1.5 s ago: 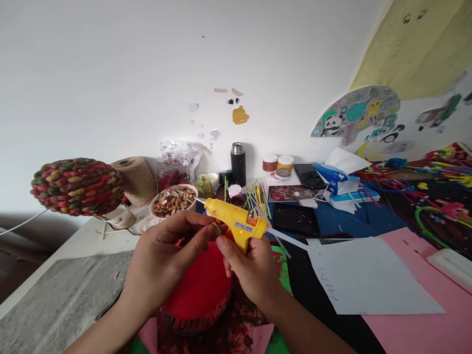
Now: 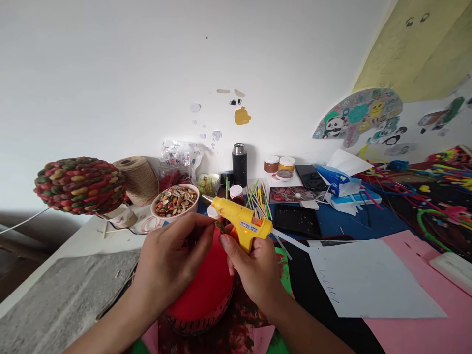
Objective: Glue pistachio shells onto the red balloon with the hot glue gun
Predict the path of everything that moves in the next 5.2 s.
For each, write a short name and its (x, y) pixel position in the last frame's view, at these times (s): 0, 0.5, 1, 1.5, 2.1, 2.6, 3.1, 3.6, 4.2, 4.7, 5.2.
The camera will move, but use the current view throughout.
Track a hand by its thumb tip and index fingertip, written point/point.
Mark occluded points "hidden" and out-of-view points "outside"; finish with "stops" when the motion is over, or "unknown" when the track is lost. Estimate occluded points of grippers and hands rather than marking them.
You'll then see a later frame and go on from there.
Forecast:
yellow hot glue gun: (244, 220) (242, 226) (243, 223) (243, 219) (243, 219) (250, 214) (249, 212) (255, 210) (253, 212) (250, 215) (249, 216)
green pistachio shell: (219, 226) (216, 232) (218, 230) (220, 230) (220, 228) (229, 220) (232, 217) (234, 215) (230, 218) stops
left hand: (208, 227)/(213, 233) (207, 230)/(209, 240) (209, 229)/(208, 237) (214, 226)/(213, 234) (208, 226)/(214, 231) (196, 216)/(192, 231) (171, 213)/(174, 207) (211, 212)/(215, 215) (215, 213)/(221, 215) stops
right hand: (217, 233)/(224, 249) (214, 239)/(214, 237) (216, 235)/(221, 253) (221, 230)/(228, 256) (221, 230)/(233, 260) (231, 220)/(232, 250) (233, 219)/(227, 234) (233, 217)/(244, 253) (229, 220)/(241, 256) (227, 222)/(239, 252) (226, 221)/(232, 243)

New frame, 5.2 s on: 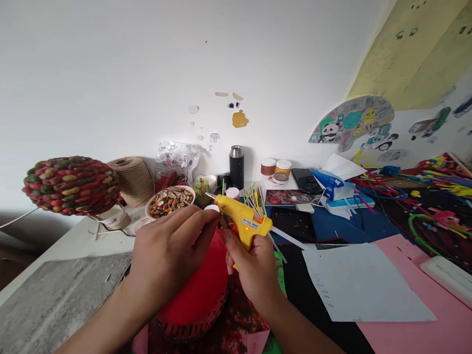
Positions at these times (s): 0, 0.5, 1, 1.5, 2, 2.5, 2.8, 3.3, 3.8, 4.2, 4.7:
green pistachio shell: (223, 222) (222, 223) (216, 229) (227, 221) (228, 219) (226, 222) (221, 227) (217, 232) (211, 229) (218, 235) (218, 234)
left hand: (209, 217)/(215, 220) (208, 219)/(213, 224) (204, 231)/(203, 240) (202, 220)/(192, 225) (166, 202)/(157, 217) (203, 218)/(206, 217) (215, 228)/(218, 226) (218, 237)/(217, 233) (214, 235)/(206, 229) (220, 241)/(213, 237) (220, 240)/(216, 234)
right hand: (220, 224)/(227, 246) (219, 224)/(229, 252) (212, 234)/(219, 250) (227, 222)/(236, 262) (229, 222)/(221, 236) (227, 222)/(220, 240) (221, 229)/(224, 259) (219, 235)/(228, 274) (229, 225)/(224, 237) (224, 229)/(228, 250) (224, 228)/(225, 251)

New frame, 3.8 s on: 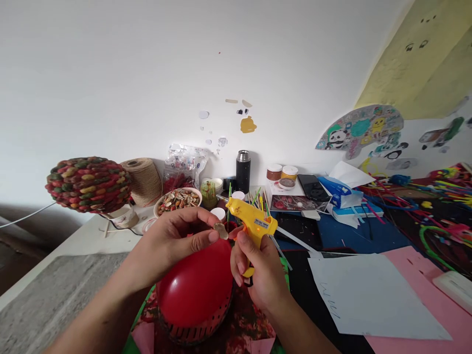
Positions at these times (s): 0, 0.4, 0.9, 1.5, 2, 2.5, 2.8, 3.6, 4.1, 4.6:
yellow hot glue gun: (254, 219) (255, 220) (254, 220) (252, 218) (250, 223) (248, 226) stops
green pistachio shell: (221, 231) (227, 238) (227, 237) (193, 211) (199, 205) (203, 207) (204, 209) stops
left hand: (225, 237)/(216, 231) (230, 243)/(222, 239) (230, 243)/(225, 237) (195, 212)/(191, 208) (199, 205)/(197, 199) (205, 208)/(201, 204) (208, 211)/(203, 205) stops
right hand: (238, 228)/(232, 240) (234, 232)/(236, 253) (234, 231)/(233, 254) (250, 222)/(229, 240) (244, 226)/(226, 244) (241, 230)/(227, 252) (240, 231)/(228, 256) (241, 231)/(231, 258) (240, 233)/(231, 261) (240, 230)/(234, 264)

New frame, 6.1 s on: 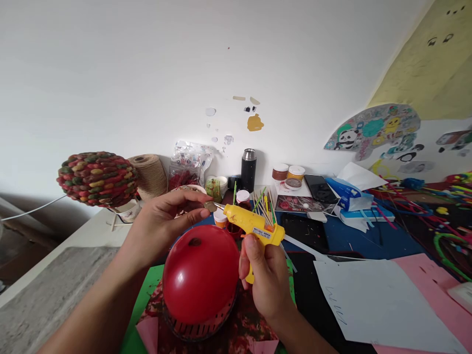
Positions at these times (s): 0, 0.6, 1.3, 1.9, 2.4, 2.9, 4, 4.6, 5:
green pistachio shell: (211, 206) (209, 205) (207, 203) (206, 202) (206, 201) (205, 201) (205, 202) (164, 178) (132, 189)
left hand: (215, 210)/(209, 203) (211, 206)/(208, 202) (210, 206)/(204, 199) (207, 205)/(203, 198) (208, 205)/(202, 198) (206, 205)/(202, 197) (206, 205)/(200, 198) (163, 177)/(154, 169) (136, 188)/(125, 181)
right hand: (247, 231)/(243, 270) (247, 231)/(243, 270) (247, 231)/(243, 270) (246, 230)/(243, 272) (244, 232)/(241, 276) (244, 233)/(241, 277) (244, 231)/(239, 264) (248, 225)/(242, 256) (254, 223)/(243, 248)

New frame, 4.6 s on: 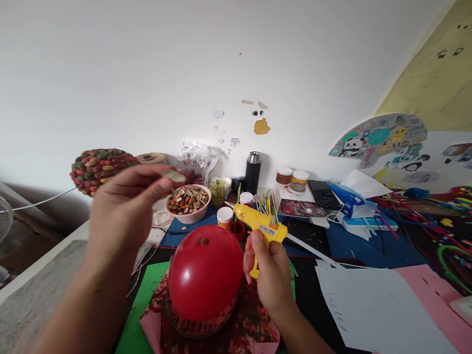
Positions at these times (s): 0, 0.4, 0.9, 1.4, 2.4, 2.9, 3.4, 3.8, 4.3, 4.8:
green pistachio shell: (176, 177) (145, 186) (180, 226) (189, 236) (191, 240) (191, 240) (192, 241) (190, 240) (191, 241) (192, 243)
left hand: (175, 176)/(167, 168) (149, 185)/(139, 178) (175, 227)/(186, 223) (185, 233)/(190, 236) (186, 237)/(193, 237) (187, 236)/(192, 239) (187, 238)/(192, 240) (186, 235)/(192, 238) (186, 236)/(192, 240) (182, 237)/(190, 242)

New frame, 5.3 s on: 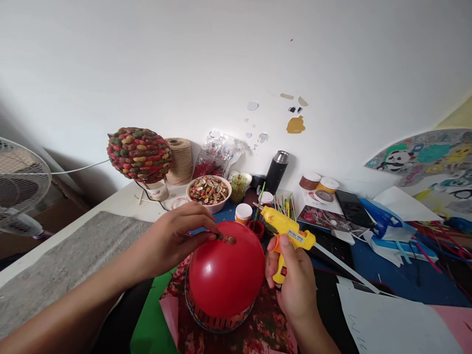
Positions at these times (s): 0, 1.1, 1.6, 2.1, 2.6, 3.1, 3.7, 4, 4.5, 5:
yellow hot glue gun: (289, 231) (315, 232) (303, 235) (308, 236) (318, 234) (321, 231) (314, 229) (305, 228) (298, 229) (295, 230)
green pistachio shell: (220, 237) hidden hidden hidden hidden (209, 233) stops
left hand: (210, 228)/(220, 235) (259, 255)/(274, 261) (273, 277)/(297, 280) (279, 278)/(302, 272) (283, 281)/(309, 257) outside (206, 182)/(200, 185) (203, 191)/(203, 193) (205, 191)/(205, 193) (212, 190)/(216, 188)
right hand: (284, 233)/(266, 252) (322, 236)/(284, 252) (323, 237)/(281, 255) (335, 240)/(287, 248) (345, 239)/(286, 238) (342, 234)/(286, 236) (331, 232)/(285, 237) (316, 231)/(280, 241) (308, 229)/(275, 242) (302, 230)/(271, 241)

